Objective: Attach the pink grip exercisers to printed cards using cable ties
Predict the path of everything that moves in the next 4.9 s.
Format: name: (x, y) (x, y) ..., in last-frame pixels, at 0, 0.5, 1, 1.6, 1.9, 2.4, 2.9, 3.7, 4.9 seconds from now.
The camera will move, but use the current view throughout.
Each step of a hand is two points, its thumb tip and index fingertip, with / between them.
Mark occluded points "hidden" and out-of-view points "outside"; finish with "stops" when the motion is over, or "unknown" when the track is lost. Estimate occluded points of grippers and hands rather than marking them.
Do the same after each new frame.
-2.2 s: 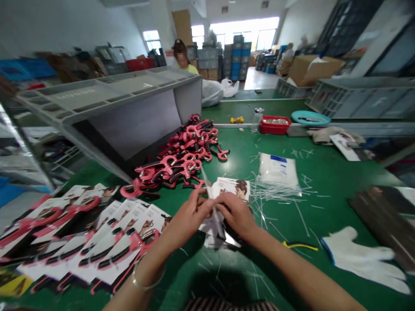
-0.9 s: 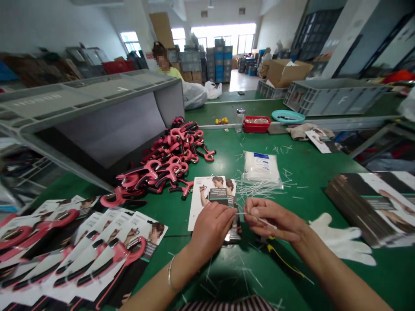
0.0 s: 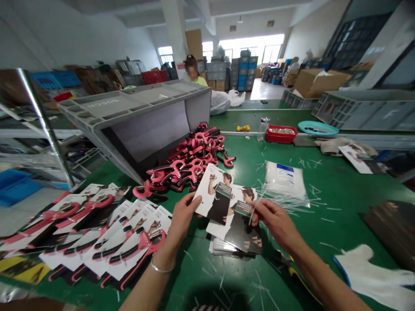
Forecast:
printed backing card: (213, 194) (234, 219) (242, 230) (250, 230) (244, 235) (242, 241) (242, 243) (228, 203) (230, 215)
pink and black grip exerciser: (205, 189) (205, 189) (205, 189) (205, 189) (205, 189) (205, 189) (205, 189) (205, 189) (220, 200)
white cable tie: (252, 214) (260, 210) (242, 199) (250, 203) (243, 208) (239, 206) (233, 218) (216, 214) hidden
left hand: (204, 200)/(204, 195) (219, 197)/(220, 198) (222, 192)/(229, 201) (219, 224)/(225, 222) (225, 215)/(230, 217) (225, 220)/(230, 217) (225, 219)/(226, 213) (209, 211)/(204, 213) (216, 185)/(218, 185)
right hand: (257, 202)/(251, 204) (240, 202)/(235, 198) (235, 199)/(233, 201) (238, 198)/(238, 200) (234, 204)/(231, 204) (236, 209)/(232, 210) (233, 221)/(231, 214) (245, 199)/(241, 191) (234, 207)/(241, 205)

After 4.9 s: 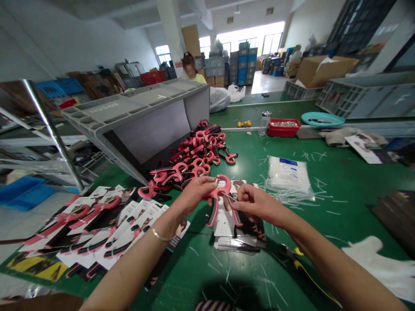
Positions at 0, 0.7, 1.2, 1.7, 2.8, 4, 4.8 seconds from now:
pink and black grip exerciser: (221, 197) (233, 205) (235, 208) (234, 207) (231, 198) stops
white cable tie: hidden hidden (235, 203) (234, 203) (231, 203) (226, 216) (226, 213)
left hand: (217, 182)/(219, 182) (232, 195)/(235, 196) (235, 200)/(236, 200) (233, 199)/(235, 199) (233, 221)/(230, 213) (223, 218)/(224, 220) (225, 219)/(226, 220)
right hand: (236, 203)/(243, 201) (236, 215)/(234, 214) (236, 206)/(235, 209) (235, 207)/(235, 210) (236, 199)/(233, 197) (228, 218)/(230, 220) (227, 217)/(230, 220)

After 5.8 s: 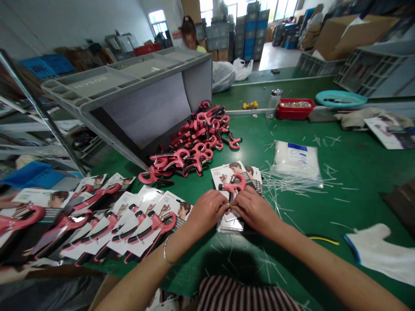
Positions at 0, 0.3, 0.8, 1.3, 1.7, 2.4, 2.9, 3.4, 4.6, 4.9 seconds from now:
printed backing card: (230, 188) (230, 188) (230, 188) (234, 190) (236, 195) (238, 196) (238, 197) (203, 180) (178, 238) (178, 238)
pink and black grip exerciser: (233, 187) (233, 188) (233, 188) (232, 189) (235, 190) (237, 193) (239, 194) (207, 179) (170, 235) (170, 235)
yellow-handled cutting pliers: (316, 239) (316, 239) (316, 239) (316, 239) (310, 241) (262, 202) (262, 208) (242, 221) (323, 228) (332, 230)
white cable tie: (230, 202) (230, 203) (231, 202) (222, 198) (226, 199) hidden hidden hidden hidden hidden
left hand: (229, 205)/(227, 207) (228, 205)/(227, 209) (232, 212)/(230, 204) (220, 201)/(217, 197) (228, 196)/(229, 195) (230, 201)/(229, 194) (231, 201)/(229, 194) (209, 198)/(206, 190) unknown
right hand: (232, 205)/(235, 208) (232, 206)/(235, 209) (234, 207)/(234, 207) (277, 220)/(275, 210) (318, 253)/(306, 241) (281, 203)/(259, 188) (270, 217)/(259, 208) (248, 225)/(240, 200) (312, 227)/(320, 217) (278, 204)/(279, 208)

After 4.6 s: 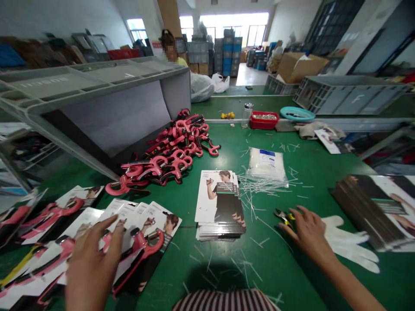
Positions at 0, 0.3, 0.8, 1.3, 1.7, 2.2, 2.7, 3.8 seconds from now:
printed backing card: (218, 197) (218, 197) (218, 197) (214, 195) (194, 202) (194, 208) (195, 197) (203, 198)
white cable tie: hidden (248, 204) (253, 206) (234, 209) (219, 208) (203, 195) (218, 193) (215, 193)
right hand: (280, 222)/(286, 213) (253, 205)/(254, 208) (264, 204)/(263, 206) (233, 206)/(232, 211) (219, 199)/(220, 199) (203, 190)/(202, 191) (212, 192)/(207, 188) (208, 195)/(204, 194)

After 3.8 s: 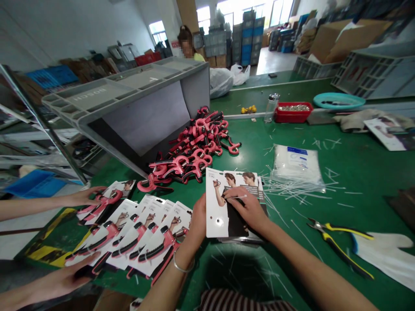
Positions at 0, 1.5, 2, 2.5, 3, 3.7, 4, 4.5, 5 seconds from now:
printed backing card: (227, 204) (226, 208) (232, 207) (228, 204) (243, 202) (243, 202) (242, 205) (241, 216) (246, 228)
white cable tie: (239, 198) (234, 202) (239, 204) (312, 245) (312, 245) hidden hidden hidden hidden
white cable tie: hidden hidden hidden hidden (286, 183) (280, 226) (284, 224) (274, 194) (249, 201)
left hand: (217, 203)/(219, 198) (218, 209)/(216, 212) (211, 201)/(214, 193) (218, 205)/(217, 197) (211, 203)/(209, 199) (281, 214)/(279, 213) (218, 216)/(211, 208) (218, 199)/(219, 194) (228, 205)/(230, 196)
right hand: (231, 199)/(227, 198) (233, 201)/(224, 202) (228, 204)/(227, 205) (294, 200)/(291, 200) (292, 181)/(291, 183) (287, 231)/(283, 230) (283, 230)/(280, 232) (256, 193)/(253, 187) (240, 203)/(237, 204)

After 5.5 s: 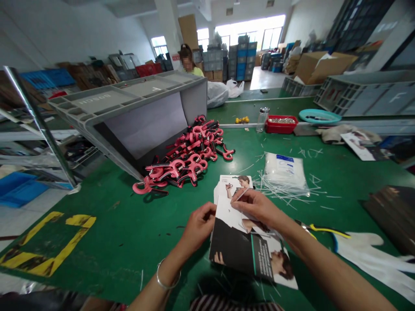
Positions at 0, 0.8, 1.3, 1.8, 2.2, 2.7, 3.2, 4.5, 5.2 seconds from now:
printed backing card: (248, 244) (237, 226) (237, 227) (232, 206) (236, 212) (237, 212) (234, 216) stops
pink and black grip exerciser: (146, 187) (146, 187) (146, 187) (146, 187) (146, 187) (154, 186) (234, 196) (234, 209) (235, 210)
white cable tie: (240, 197) (224, 196) (220, 205) (218, 212) (234, 231) (228, 230) hidden hidden (235, 209)
left hand: (220, 216)/(221, 218) (218, 208)/(223, 212) (209, 199)/(214, 196) (210, 206)/(205, 204) (163, 200)/(162, 190) (153, 188)/(156, 186) (231, 187)/(231, 184) (234, 201)/(239, 197) (235, 204)/(238, 202)
right hand: (233, 203)/(235, 204) (224, 197)/(222, 197) (222, 209)/(222, 204) (237, 182)/(233, 178) (239, 194)/(234, 188) (253, 209)/(247, 206) (242, 202)/(252, 203) (237, 216)/(234, 214) (238, 211)/(237, 214)

